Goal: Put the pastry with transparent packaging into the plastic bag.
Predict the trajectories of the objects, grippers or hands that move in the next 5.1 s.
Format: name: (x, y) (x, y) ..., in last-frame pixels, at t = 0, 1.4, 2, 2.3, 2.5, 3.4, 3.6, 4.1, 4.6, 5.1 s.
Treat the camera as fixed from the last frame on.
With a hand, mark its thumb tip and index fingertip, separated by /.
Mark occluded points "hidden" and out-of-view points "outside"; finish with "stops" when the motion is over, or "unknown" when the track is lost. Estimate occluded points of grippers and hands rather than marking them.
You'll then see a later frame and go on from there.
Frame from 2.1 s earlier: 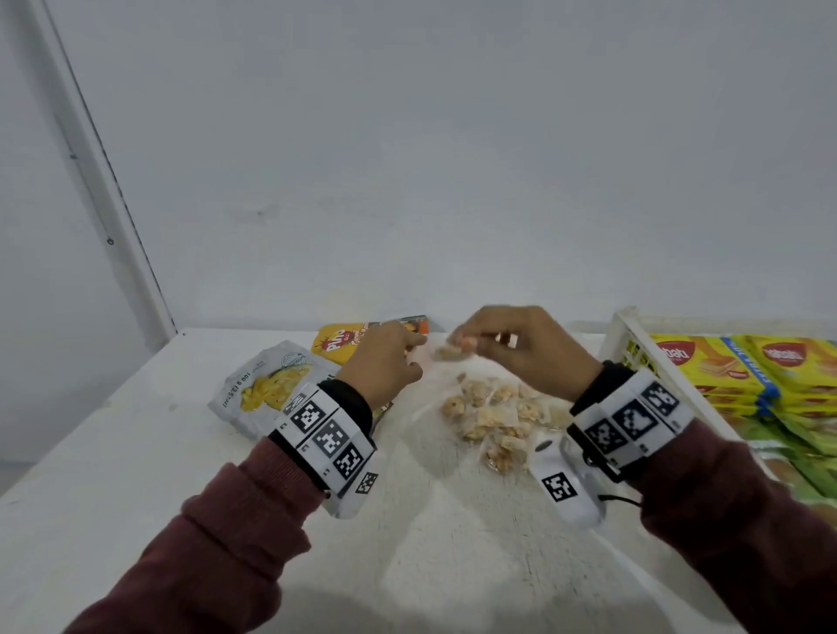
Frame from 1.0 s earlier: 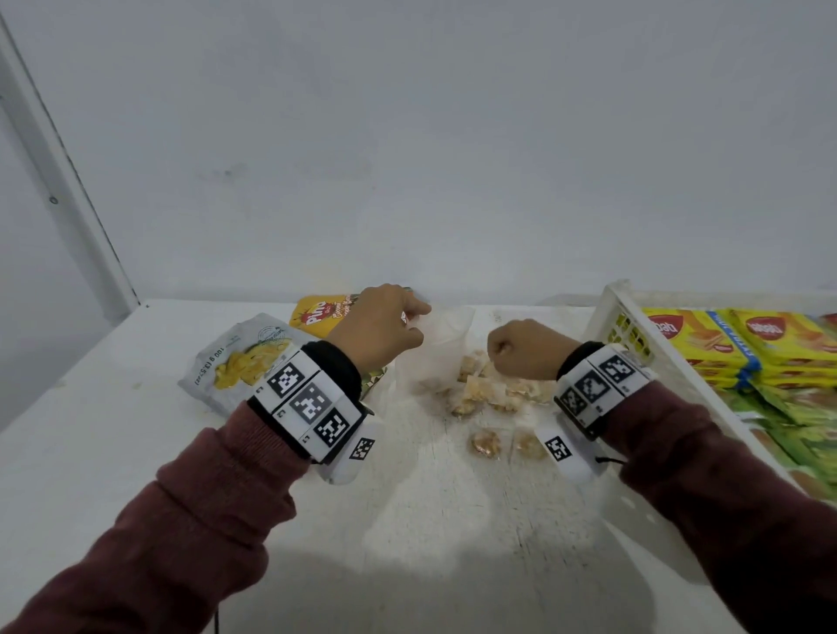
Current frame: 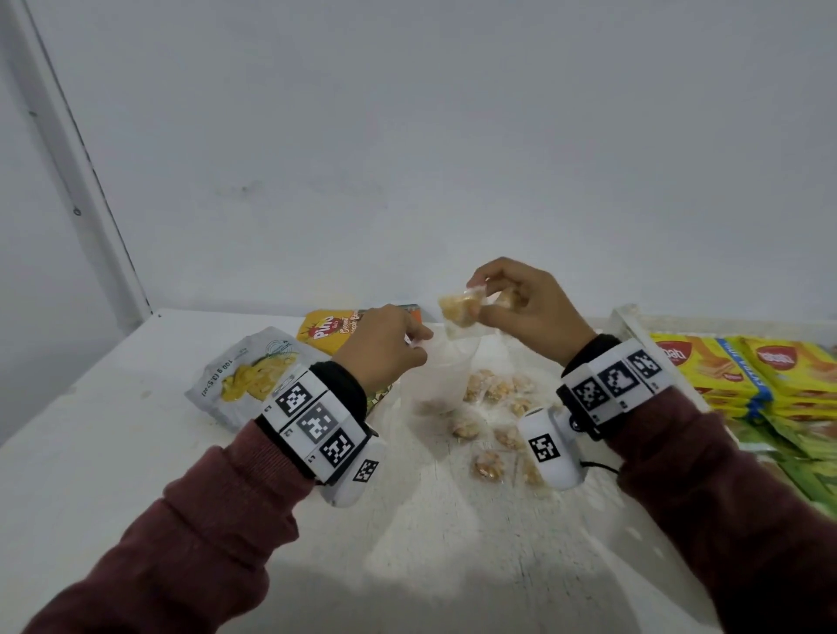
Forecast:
clear zip plastic bag: (437, 376) (433, 381) (428, 382) (418, 386) (420, 387) (417, 401) (413, 403) (417, 401) (407, 407) (413, 405)
pastry in clear wrapper: (432, 408) (433, 408) (422, 408) (410, 411) (412, 412) (407, 428) (405, 429) hidden hidden hidden
bunch of wrapped pastries: hidden hidden hidden (462, 398) (459, 418) (439, 344) (438, 346) (452, 313) (418, 366) (424, 412)
left hand: (421, 346)/(432, 331) (420, 336)/(436, 326) (406, 334)/(422, 334) (399, 336)/(414, 329) (401, 337)/(416, 331) (405, 358)/(415, 344) (403, 359)/(412, 341) (409, 363)/(422, 344) (408, 362)/(420, 338) (428, 352)/(431, 320)
right hand: (470, 313)/(468, 295) (437, 377)/(437, 355) (462, 475)/(470, 441) (468, 392)/(469, 404) (448, 443)/(451, 412) (452, 344)/(448, 333) (449, 346)/(442, 336) (444, 315)/(428, 298) (418, 369)/(423, 361) (422, 388)/(417, 373)

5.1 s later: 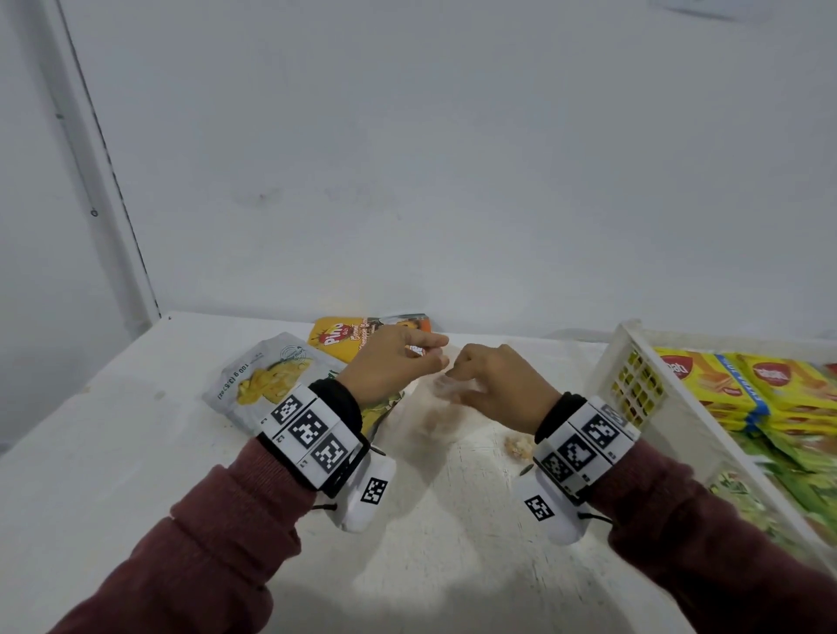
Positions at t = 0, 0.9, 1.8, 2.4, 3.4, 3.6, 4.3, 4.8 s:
clear zip plastic bag: (432, 410) (445, 383) (438, 402) (393, 415) (369, 418) (371, 422) (498, 489) (646, 561)
bunch of wrapped pastries: (442, 418) hidden (449, 426) (395, 441) (379, 439) (375, 445) (503, 512) hidden
left hand: (448, 360)/(449, 329) (467, 388)/(464, 387) (425, 360)/(427, 369) (399, 361)/(396, 371) (396, 372)/(406, 370) (389, 366)/(395, 372) (516, 409)/(509, 423) (608, 490)/(608, 504)
right hand: (441, 395)/(434, 380) (452, 354)/(449, 356) (441, 376)/(452, 377) (402, 376)/(405, 379) (388, 379)/(397, 364) (398, 387)/(413, 386) (568, 444)/(580, 464) (681, 489)/(675, 457)

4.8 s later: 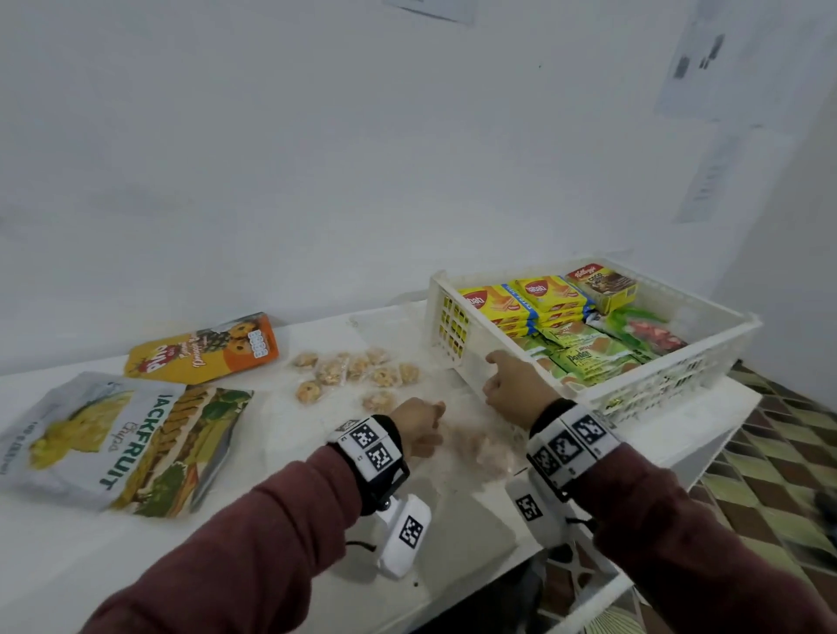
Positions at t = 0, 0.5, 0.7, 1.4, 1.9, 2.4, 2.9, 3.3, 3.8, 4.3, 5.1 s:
clear zip plastic bag: hidden hidden hidden hidden hidden (231, 459) (213, 448) (205, 433) (236, 343) (312, 310) (363, 338)
left hand: (444, 407)/(447, 418) (485, 467)/(462, 427) (487, 474)/(462, 419) (463, 445)/(441, 397) (233, 472)/(199, 417) (194, 476)/(198, 431) (164, 472)/(160, 462) (175, 463)/(183, 444) (191, 309)/(194, 321) (366, 323)/(355, 314) (343, 315)/(350, 295)
right hand: (487, 385)/(482, 365) (481, 449)/(474, 420) (480, 456)/(470, 412) (466, 448)/(460, 407) (282, 433)/(240, 431) (256, 438)/(245, 443) (236, 433)/(238, 427) (231, 390)/(218, 399) (283, 322)/(267, 311) (352, 310)/(330, 282) (372, 321)/(358, 311)

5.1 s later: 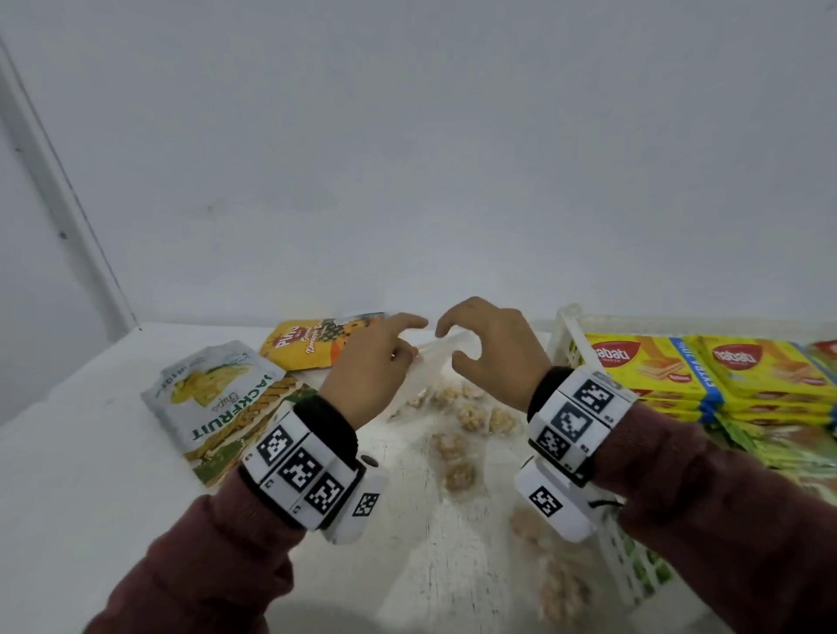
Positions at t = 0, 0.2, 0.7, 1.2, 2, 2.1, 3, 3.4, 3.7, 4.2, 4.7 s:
clear zip plastic bag: (429, 370) (431, 364) (429, 383) (437, 372) (427, 371) (413, 373) (389, 367) (396, 380) (397, 378) (390, 378) (385, 382)
pastry in clear wrapper: (449, 444) (449, 444) (449, 444) (449, 444) (449, 444) (449, 444) (428, 378) (398, 347) (404, 397) hidden hidden
pastry in clear wrapper: (459, 476) (459, 476) (459, 476) (459, 476) (459, 476) (459, 476) (459, 476) (459, 476) (459, 476) (461, 483) (468, 384)
left hand: (410, 338)/(428, 317) (409, 331)/(429, 314) (404, 326)/(424, 334) (413, 348)/(431, 343) (397, 366)/(413, 345) (380, 367)/(395, 346) (363, 363)/(377, 332) (380, 367)/(389, 337) (378, 364)/(387, 335) (362, 351)/(380, 338) (349, 352)/(373, 342)
right hand: (444, 353)/(432, 337) (440, 359)/(441, 356) (428, 349)/(444, 365) (436, 376)/(437, 324) (434, 372)/(431, 369) (430, 357)/(421, 354) (428, 378)/(421, 372) (401, 348)/(394, 343) (402, 347)/(403, 334) (465, 488)/(464, 464) (471, 395)/(464, 379)

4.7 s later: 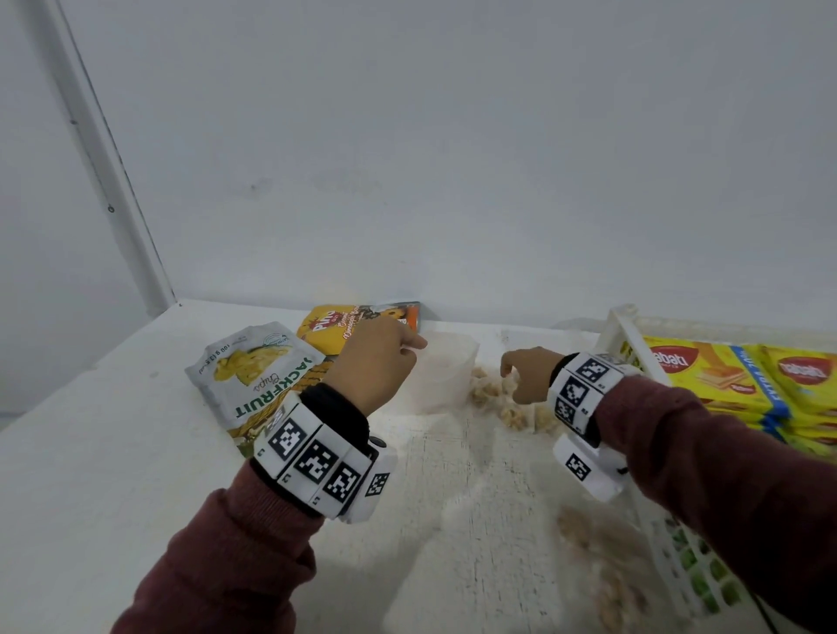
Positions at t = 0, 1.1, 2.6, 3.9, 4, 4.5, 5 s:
clear zip plastic bag: (434, 375) (444, 387) (454, 391) (430, 388) stops
pastry in clear wrapper: (511, 382) (454, 336) (475, 341) (419, 411) (420, 410) stops
bunch of wrapped pastries: hidden (497, 389) (497, 389) (478, 389) (479, 389) (461, 363) (435, 325)
left hand: (400, 343)/(423, 334) (437, 370)/(434, 362) (448, 363)/(451, 342) (414, 345)/(424, 333) (413, 345)/(425, 333) (417, 346)/(428, 331) (423, 350)/(434, 349)
right hand: (515, 394)/(506, 376) (462, 336)/(463, 324) (459, 349)/(452, 331) (491, 407)/(477, 376) (489, 419)/(484, 379) (498, 394)/(510, 386) (444, 312)/(433, 313)

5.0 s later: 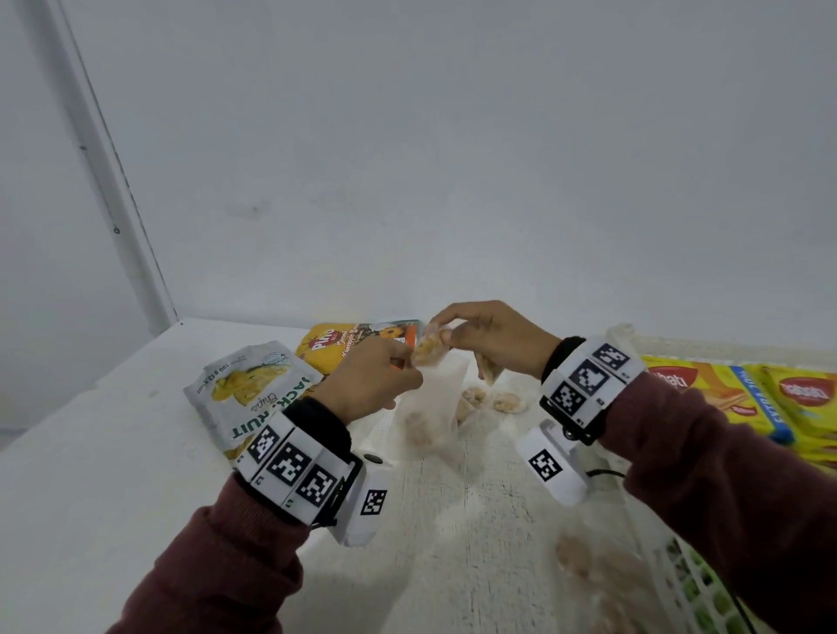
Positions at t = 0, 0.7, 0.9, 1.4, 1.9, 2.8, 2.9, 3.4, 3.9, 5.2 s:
clear zip plastic bag: (429, 409) (446, 411) (447, 415) (449, 422) (439, 412) (446, 365) (449, 361) (449, 372) (444, 387) (429, 403)
bunch of wrapped pastries: (430, 346) (478, 353) (490, 340) (442, 371) (440, 360) (437, 341) (438, 335) (433, 356) hidden hidden
left hand: (418, 371)/(430, 370) (424, 371)/(436, 355) (430, 377)/(441, 360) (448, 376)/(453, 366) (431, 360)/(434, 345) (451, 374)/(444, 363) (457, 392)/(444, 343) (447, 398)/(441, 371) (440, 357)/(442, 352) (423, 350)/(414, 358)
right hand: (439, 334)/(429, 335) (446, 357)/(444, 358) (472, 307)/(459, 309) (440, 381)/(443, 360) (433, 403)/(428, 380) (448, 338)/(451, 323) (451, 330)/(453, 320) (440, 342)/(439, 325) (440, 349)/(445, 350) (424, 353)/(431, 355)

